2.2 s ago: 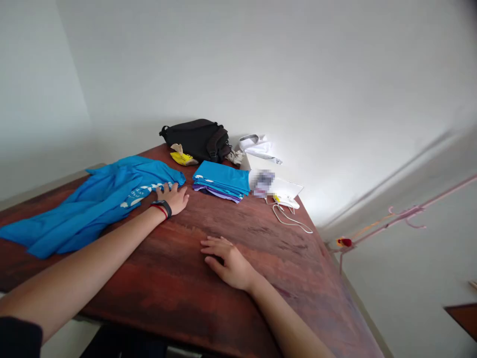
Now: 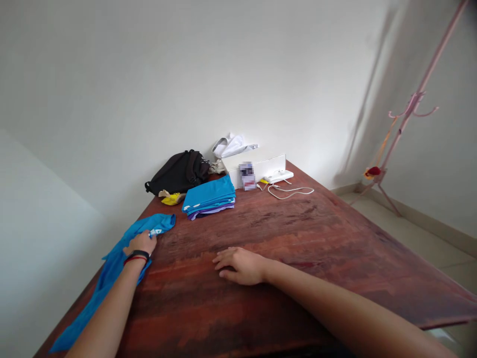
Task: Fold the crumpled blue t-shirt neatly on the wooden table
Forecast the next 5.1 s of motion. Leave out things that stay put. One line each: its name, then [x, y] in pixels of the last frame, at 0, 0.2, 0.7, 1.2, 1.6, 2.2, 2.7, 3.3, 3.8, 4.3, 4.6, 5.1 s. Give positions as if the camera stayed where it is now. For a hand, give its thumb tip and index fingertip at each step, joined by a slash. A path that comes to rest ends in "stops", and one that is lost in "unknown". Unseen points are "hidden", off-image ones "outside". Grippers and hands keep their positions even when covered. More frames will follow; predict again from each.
blue printed t-shirt: [119, 262] [127, 274] [199, 273] [207, 271] [212, 284] [219, 277] [219, 276] [217, 278] [215, 279] [210, 279] [204, 283] [205, 296]
left hand: [157, 232]/[154, 235] [154, 230]/[153, 237] [202, 221]/[210, 216] [209, 217]/[217, 223] [236, 249]/[244, 259] [226, 237]/[224, 229] [226, 239]/[224, 219] [219, 230]/[225, 229] [214, 229]/[224, 230] [206, 219]/[205, 234] [215, 225]/[218, 238] [241, 268]/[243, 235]
right hand: [222, 276]/[213, 274] [222, 276]/[213, 274] [220, 261]/[214, 241] [234, 232]/[236, 218] [239, 228]/[241, 224] unknown

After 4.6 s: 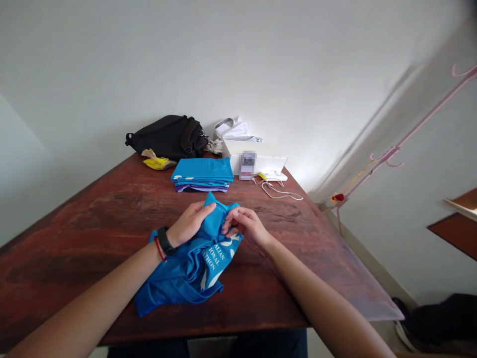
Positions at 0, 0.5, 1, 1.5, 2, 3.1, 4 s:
blue printed t-shirt: [195, 261] [192, 273] [188, 278] [187, 281] [185, 281] [189, 282] [191, 283]
left hand: [217, 204]/[214, 218] [233, 252]/[239, 221] [232, 249]/[239, 226] [228, 251]/[235, 228] [227, 251]/[234, 228] [237, 262]/[246, 230] [237, 255]/[250, 231]
right hand: [234, 213]/[229, 220] [225, 225]/[222, 227] [227, 219]/[229, 226] [226, 220]/[228, 223] [225, 221]/[228, 223] [217, 241]/[224, 244] [217, 235]/[234, 240]

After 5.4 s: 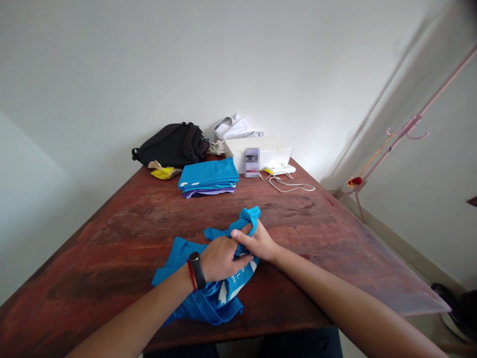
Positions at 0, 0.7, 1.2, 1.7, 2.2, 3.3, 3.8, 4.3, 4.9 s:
blue printed t-shirt: [209, 291] [208, 292] [209, 292] [212, 286] stops
left hand: [252, 258]/[257, 234] [253, 260]/[256, 236] [253, 260]/[255, 239] [245, 234]/[250, 218] [243, 230]/[246, 229] [251, 249]/[240, 251] [251, 250]/[242, 250] [250, 249]/[241, 253] [251, 247]/[234, 256]
right hand: [230, 233]/[248, 238] [227, 238]/[248, 238] [228, 234]/[246, 236] [241, 212]/[241, 234] [237, 219]/[240, 242] [226, 247]/[232, 242] [225, 246]/[230, 240] [225, 248]/[229, 246] [226, 248]/[238, 245]

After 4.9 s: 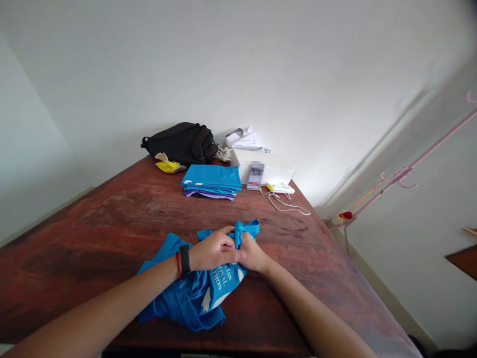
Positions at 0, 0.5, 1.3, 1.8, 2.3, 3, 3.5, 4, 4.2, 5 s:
blue printed t-shirt: [199, 284] [199, 282] [216, 282] [228, 290] [216, 242] [256, 263] [248, 278] [244, 288] [243, 282] [241, 280]
left hand: [246, 256]/[227, 262] [242, 240]/[240, 244] [233, 254]/[241, 228] [233, 270]/[244, 252] [184, 189]/[186, 187] [140, 197]/[155, 192] unknown
right hand: [219, 252]/[230, 253] [226, 238]/[229, 242] [260, 251]/[252, 245] [275, 254]/[279, 264] [288, 217]/[282, 215] [413, 213]/[394, 204] unknown

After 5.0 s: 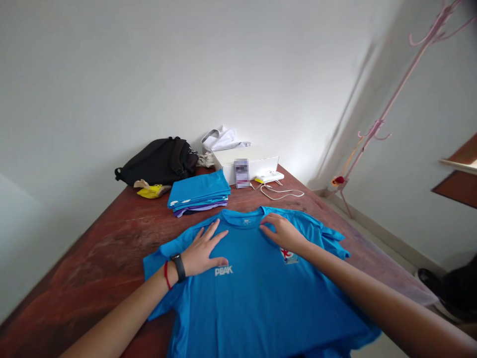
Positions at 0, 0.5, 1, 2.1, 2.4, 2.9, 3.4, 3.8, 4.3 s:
left hand: [229, 264]/[228, 232] [230, 235]/[224, 217] [239, 249]/[242, 228] [233, 238]/[231, 220] unknown
right hand: [262, 226]/[259, 227] [264, 221]/[259, 217] [265, 223]/[259, 212] unknown

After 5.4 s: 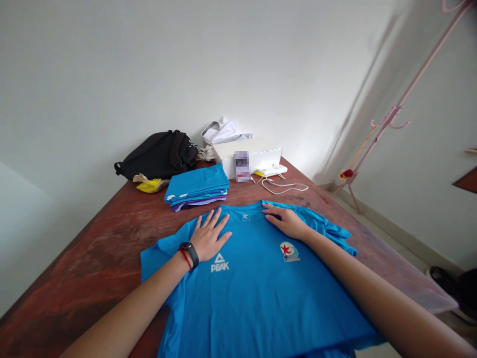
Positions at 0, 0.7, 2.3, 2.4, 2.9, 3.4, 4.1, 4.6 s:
blue printed t-shirt: [257, 284] [257, 284] [257, 284] [260, 285] [259, 288] [256, 317] [256, 317] [239, 290]
left hand: [229, 234]/[229, 216] [160, 294]/[163, 268] [143, 301]/[135, 288] [155, 272]/[140, 259] [145, 264]/[146, 247] [248, 289]/[249, 242] [345, 300]/[337, 263] [346, 299]/[338, 263]
right hand: [266, 217]/[259, 212] [265, 220]/[259, 214] [265, 221]/[259, 215] [265, 221]/[259, 215] [266, 220]/[260, 214] [266, 219]/[258, 213] [343, 225]/[339, 223] [340, 211]/[340, 215]

